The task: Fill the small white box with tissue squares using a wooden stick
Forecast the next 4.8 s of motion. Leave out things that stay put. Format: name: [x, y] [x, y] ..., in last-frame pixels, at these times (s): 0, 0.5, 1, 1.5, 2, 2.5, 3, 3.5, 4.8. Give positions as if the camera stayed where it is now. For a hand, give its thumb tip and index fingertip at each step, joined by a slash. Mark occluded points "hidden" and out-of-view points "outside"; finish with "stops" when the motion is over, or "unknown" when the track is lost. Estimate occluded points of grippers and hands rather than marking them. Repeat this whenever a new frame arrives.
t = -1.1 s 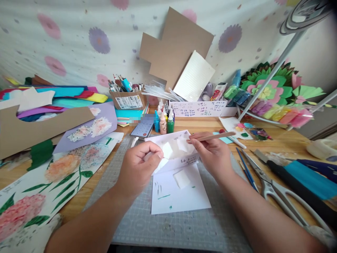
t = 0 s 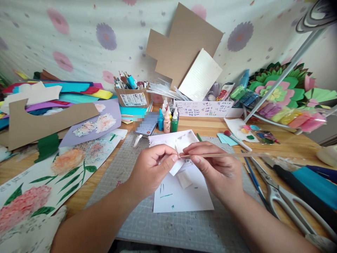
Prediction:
wooden stick: [226, 155] [227, 155] [228, 152] [232, 151] [235, 154] [233, 156] [232, 157] [231, 156] [224, 150]
white tissue squares: [177, 164] [178, 166] [177, 163] [179, 164] [177, 164] [175, 164] [174, 164] [174, 164] [172, 148]
left hand: [177, 155]/[177, 163] [178, 156]/[178, 164] [177, 155]/[177, 161] [186, 169]/[186, 158] [182, 163]/[182, 166] [181, 164]/[179, 168] [182, 166]/[176, 170] [182, 166]/[176, 171] [169, 148]/[163, 152]
right hand: [191, 157]/[186, 158] [192, 158]/[187, 158] [195, 156]/[194, 156] [204, 160]/[204, 158] [204, 161]/[204, 159] [197, 164]/[195, 163] [194, 166]/[191, 165] [193, 166]/[192, 165] [198, 153]/[197, 156]

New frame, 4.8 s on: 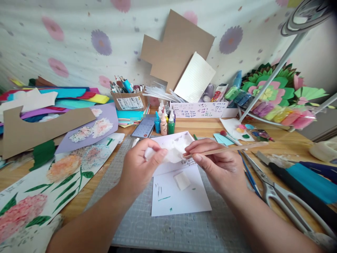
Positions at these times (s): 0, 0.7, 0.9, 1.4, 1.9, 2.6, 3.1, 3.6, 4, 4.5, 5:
wooden stick: [216, 151] [210, 153] [216, 144] [203, 153] [210, 139] [213, 143] [198, 150] [209, 140] stops
white tissue squares: [167, 151] [170, 161] [161, 159] [165, 158] [152, 155] [153, 146] [170, 159] [181, 147] stops
left hand: [165, 151]/[159, 155] [169, 158]/[169, 166] [164, 156]/[164, 163] [167, 155]/[169, 162] [155, 154]/[157, 161] [155, 144]/[158, 140] [171, 162]/[172, 155] [124, 142]/[136, 139] [125, 136]/[138, 127] [134, 133]/[139, 129] [129, 138]/[139, 139]
right hand: [192, 155]/[190, 158] [182, 159]/[180, 162] [191, 147]/[187, 150] [180, 157]/[176, 158] [191, 141]/[189, 144] [193, 143]/[191, 143] [177, 160]/[173, 164] [188, 146]/[188, 149] stops

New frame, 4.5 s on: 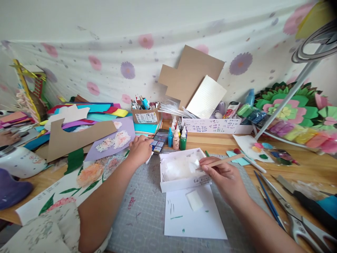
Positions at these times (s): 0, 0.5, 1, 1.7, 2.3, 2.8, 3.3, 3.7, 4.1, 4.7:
left hand: [150, 146]/[154, 142] [145, 150]/[153, 151] [148, 146]/[155, 142] [158, 144]/[156, 137] [148, 142]/[153, 138] [149, 142]/[153, 141] [150, 143]/[153, 140] [147, 142]/[152, 139] stops

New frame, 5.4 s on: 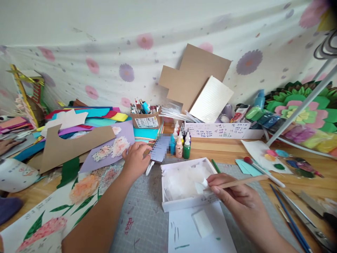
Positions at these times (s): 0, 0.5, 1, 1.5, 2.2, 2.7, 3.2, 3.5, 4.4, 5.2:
left hand: [147, 154]/[151, 151] [153, 148]/[157, 143] [161, 140]/[164, 138] [147, 147]/[153, 141] [147, 159]/[153, 149] [154, 166]/[146, 165] [152, 169]/[146, 173] [151, 170]/[144, 174] [148, 176]/[142, 179] [151, 176]/[140, 182]

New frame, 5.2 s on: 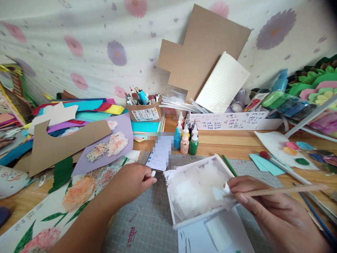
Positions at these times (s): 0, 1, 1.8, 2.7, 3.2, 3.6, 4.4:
left hand: [154, 178]/[141, 186] [155, 161]/[154, 150] [155, 164]/[155, 156] [155, 164]/[154, 159] [155, 163]/[154, 156] stops
right hand: [235, 194]/[232, 195] [237, 196]/[232, 195] [237, 196]/[234, 194] [236, 197]/[234, 193] [237, 199]/[236, 196] stops

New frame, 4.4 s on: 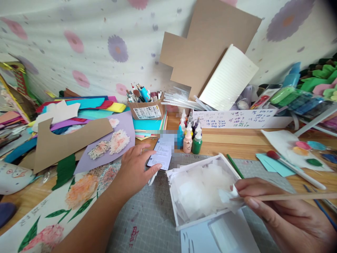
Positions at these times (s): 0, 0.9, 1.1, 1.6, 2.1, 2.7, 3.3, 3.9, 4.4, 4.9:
left hand: [157, 163]/[155, 154] [158, 162]/[156, 154] [157, 163]/[155, 154] [158, 163]/[155, 154] [158, 163]/[155, 152] [158, 163]/[155, 153] [159, 164]/[155, 153] [160, 166]/[157, 153] [162, 173]/[158, 152] [163, 174]/[158, 152]

